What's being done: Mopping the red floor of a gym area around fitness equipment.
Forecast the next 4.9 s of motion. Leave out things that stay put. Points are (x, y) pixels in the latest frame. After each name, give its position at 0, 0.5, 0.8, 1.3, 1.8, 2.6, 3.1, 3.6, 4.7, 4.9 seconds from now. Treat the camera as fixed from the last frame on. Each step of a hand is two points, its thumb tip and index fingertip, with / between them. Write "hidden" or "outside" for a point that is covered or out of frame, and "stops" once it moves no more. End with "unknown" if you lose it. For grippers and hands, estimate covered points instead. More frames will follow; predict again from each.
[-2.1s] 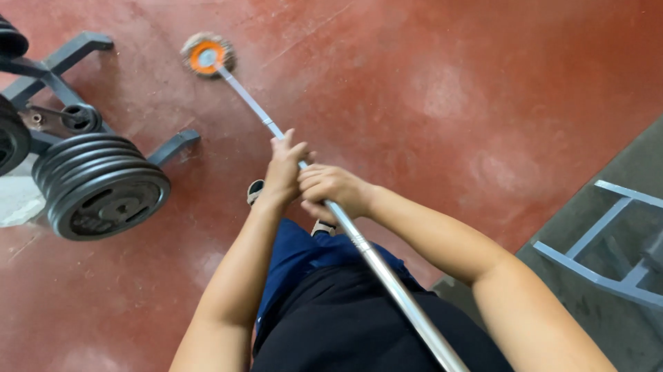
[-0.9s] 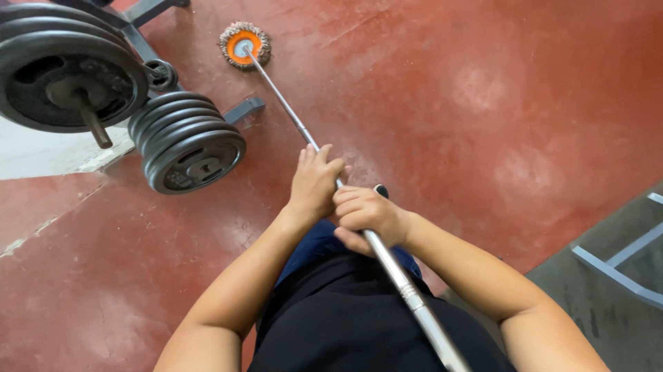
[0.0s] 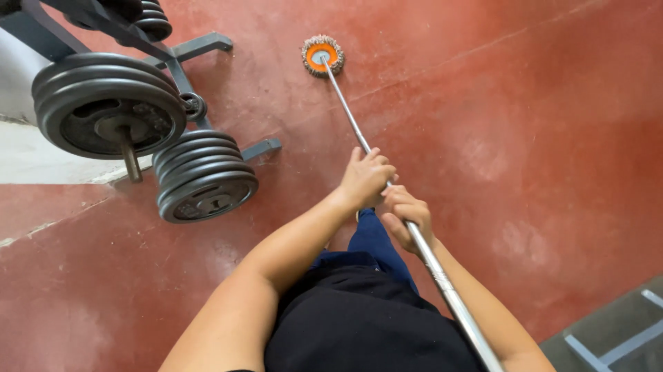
mop with orange round head and metal handle: (391, 186) (439, 119) (425, 58) outside outside outside outside outside outside outside
left hand: (390, 182)/(387, 180) (437, 120)/(426, 126) (422, 65)/(411, 70) outside outside outside outside outside outside outside
right hand: (383, 215)/(396, 227) (452, 139)/(469, 151) (438, 55)/(454, 75) outside outside outside outside outside outside outside

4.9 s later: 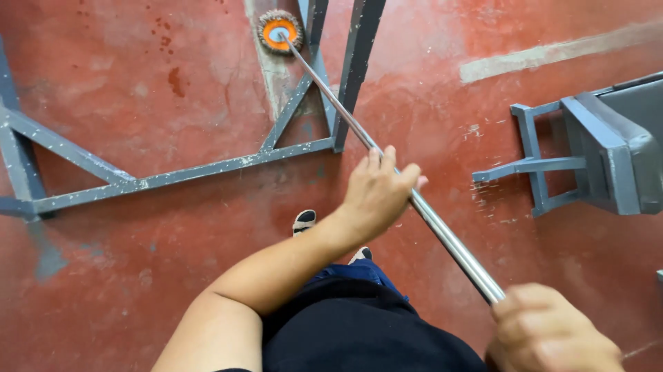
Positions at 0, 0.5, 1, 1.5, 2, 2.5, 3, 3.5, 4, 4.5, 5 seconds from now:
mop with orange round head and metal handle: (371, 145) (342, 93) (379, 197) (390, 218) (358, 270) (452, 254) (373, 281) (403, 289) (274, 254) (190, 170) (184, 196)
left hand: (418, 177)/(405, 176) (330, 112)/(329, 72) (380, 170)/(370, 178) (368, 173)/(360, 179) (310, 216)/(307, 221) (412, 202)/(407, 206) (325, 230)/(320, 236) (362, 235)/(354, 239) (247, 206)/(243, 211) (188, 132)/(181, 138) (196, 161)/(181, 158)
right hand: (521, 350)/outside (355, 127)/(358, 139) outside/(514, 353) (541, 365)/(498, 334) outside/(450, 366) (620, 371)/outside outside/(486, 370) outside (338, 346)/(345, 334) (209, 240)/(229, 242) (210, 290)/(245, 293)

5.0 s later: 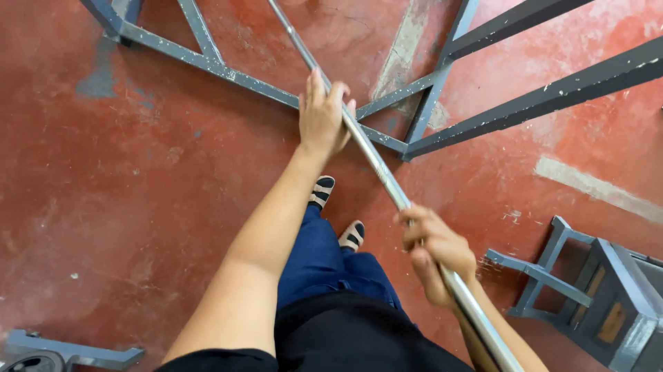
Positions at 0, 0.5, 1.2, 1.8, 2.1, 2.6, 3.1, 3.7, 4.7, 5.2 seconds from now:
mop with orange round head and metal handle: (363, 139) (366, 185) (214, 55) (155, 95) (73, 42) (143, 306) (3, 88) outside outside (10, 80)
left hand: (353, 106)/(345, 96) (383, 173)/(363, 162) (257, 56)/(243, 42) (207, 91)/(221, 66) (172, 105)/(167, 54) (207, 260)/(209, 242) (77, 161)/(66, 104) (61, 166)/(57, 126) (95, 216)/(115, 190) (17, 126)/(29, 91)
right hand: (410, 252)/(418, 269) (366, 265)/(376, 261) (157, 119)/(179, 142) (64, 174)/(75, 197) (97, 98)/(101, 107) outside (41, 147)/(45, 161) outside outside (24, 118)/(21, 126)

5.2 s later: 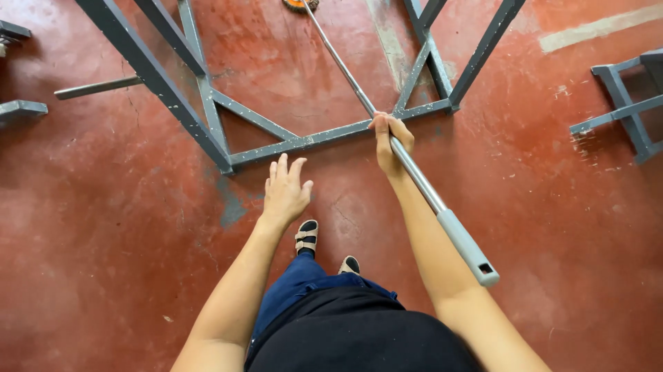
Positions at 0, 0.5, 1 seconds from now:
mop with orange round head and metal handle: (365, 101) (382, 131) (380, 183)
left hand: (309, 186)/(304, 161) (345, 173)/(347, 149) (338, 198)/(336, 163)
right hand: (380, 116)/(371, 130) (438, 194)/(426, 218) (460, 251)/(427, 274)

